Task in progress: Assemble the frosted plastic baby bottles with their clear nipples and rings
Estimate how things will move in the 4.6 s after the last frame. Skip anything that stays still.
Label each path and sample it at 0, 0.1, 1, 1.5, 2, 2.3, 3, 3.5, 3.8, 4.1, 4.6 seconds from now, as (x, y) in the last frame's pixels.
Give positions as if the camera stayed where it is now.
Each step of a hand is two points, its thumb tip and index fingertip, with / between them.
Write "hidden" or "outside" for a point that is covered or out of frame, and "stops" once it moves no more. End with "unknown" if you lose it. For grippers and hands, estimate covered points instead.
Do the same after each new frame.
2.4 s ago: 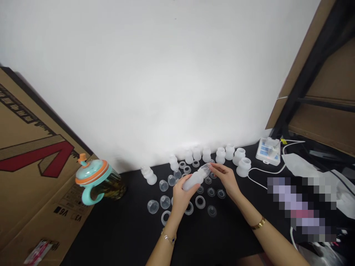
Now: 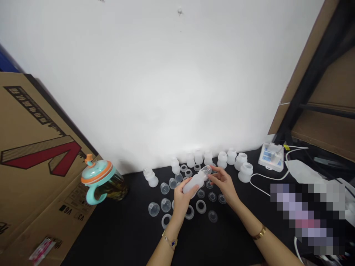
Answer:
frosted baby bottle with clear cap: (197, 180) (197, 179) (202, 183) (202, 184) (202, 184) (202, 184) (173, 174) (148, 173) (129, 179) (135, 182) (138, 183)
left hand: (197, 185)/(193, 178) (196, 184)/(193, 178) (200, 186)/(203, 184) (200, 186)/(203, 183) (200, 186)/(204, 182) (200, 186)/(203, 182) (168, 173)/(178, 172) (153, 173)/(140, 170) (136, 179)/(126, 180) (141, 184)/(134, 183) (144, 184)/(136, 184)
right hand: (209, 175)/(209, 167) (208, 177)/(208, 166) (201, 191)/(208, 164) (202, 190)/(209, 166) (202, 190)/(209, 167) (202, 189)/(208, 166) (206, 174)/(205, 168) (205, 176)/(204, 171) stops

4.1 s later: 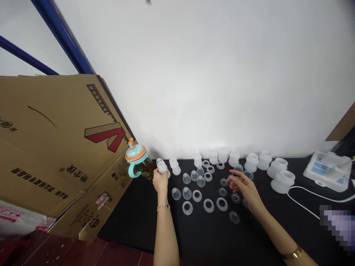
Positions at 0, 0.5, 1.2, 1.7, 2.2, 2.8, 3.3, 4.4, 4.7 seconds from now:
frosted screw ring: (222, 204) (222, 204) (222, 204) (222, 204) (222, 204) (222, 204) (222, 204) (220, 199) (221, 189)
left hand: (167, 170)/(160, 168) (169, 171)/(163, 169) (171, 165)/(153, 159) (174, 167)/(173, 180) (189, 171)/(186, 184) (205, 178)/(199, 175) (202, 179)/(199, 177) (206, 178)/(202, 173) (222, 196)/(217, 181)
right hand: (231, 176)/(229, 171) (231, 176)/(229, 172) (231, 176)/(230, 172) (234, 176)/(231, 171) (229, 180)/(226, 177) (228, 181)/(225, 179) (229, 179)/(226, 178) (220, 193)/(222, 195) (222, 185)/(223, 187)

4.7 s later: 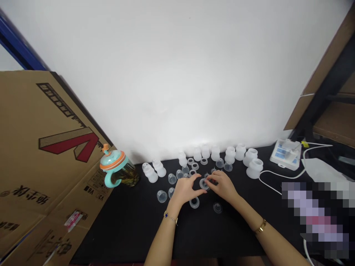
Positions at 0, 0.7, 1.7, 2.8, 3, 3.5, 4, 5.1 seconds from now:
frosted screw ring: (204, 183) (192, 170) (185, 171) (187, 170) (189, 171) (197, 174) (202, 175) (203, 176)
clear silicone nipple: (206, 186) (206, 186) (205, 179) (210, 171) (208, 172) (209, 171) (207, 174) (203, 175)
left hand: (205, 190)/(201, 176) (193, 174)/(192, 166) (181, 167)/(188, 171) (182, 166)/(188, 173) (184, 166)/(190, 172) (196, 172)/(199, 175) (202, 176)/(201, 173) (206, 182)/(200, 173)
right hand: (205, 180)/(206, 181) (208, 176)/(208, 177) (207, 176)/(208, 178) (210, 175)/(209, 167) (210, 172)/(208, 168) (211, 172)/(208, 165) (209, 173)/(207, 169) (207, 174)/(203, 173)

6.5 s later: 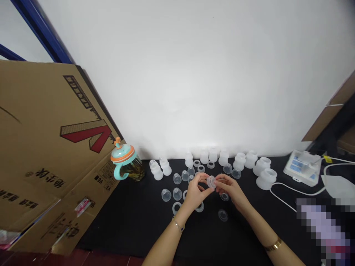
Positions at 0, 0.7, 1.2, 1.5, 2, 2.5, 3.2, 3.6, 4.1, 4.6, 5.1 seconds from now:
right hand: (215, 181)/(215, 181) (213, 182)/(214, 183) (213, 182)/(214, 184) (213, 182)/(213, 184) (214, 179)/(211, 179) (215, 181)/(212, 177) (212, 184)/(210, 179) (211, 185)/(208, 180) (211, 185)/(208, 184) (210, 185)/(208, 186) (210, 185)/(211, 190)

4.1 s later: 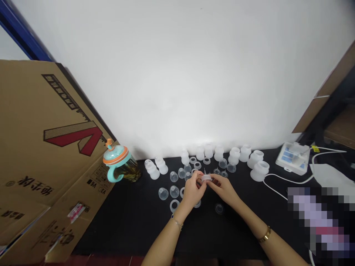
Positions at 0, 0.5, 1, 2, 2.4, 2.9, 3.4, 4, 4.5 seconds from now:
right hand: (207, 180)/(204, 179) (207, 181)/(205, 181) (207, 181)/(207, 185) (208, 181)/(210, 186) (208, 181)/(209, 186) (208, 181)/(211, 187) (208, 181)/(211, 187) (207, 181)/(206, 184) (207, 181)/(205, 184)

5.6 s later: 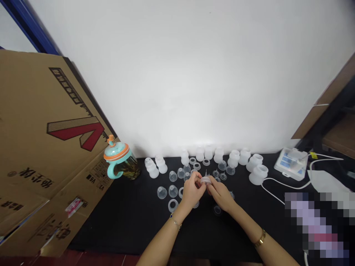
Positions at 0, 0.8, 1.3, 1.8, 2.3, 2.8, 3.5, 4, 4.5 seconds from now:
right hand: (208, 183)/(206, 186) (208, 180)/(204, 177) (208, 179)/(205, 175) (209, 178)/(206, 174) (209, 179)/(205, 174) (208, 180)/(204, 177) (209, 179)/(205, 177) (206, 180)/(205, 173) (206, 181)/(204, 174)

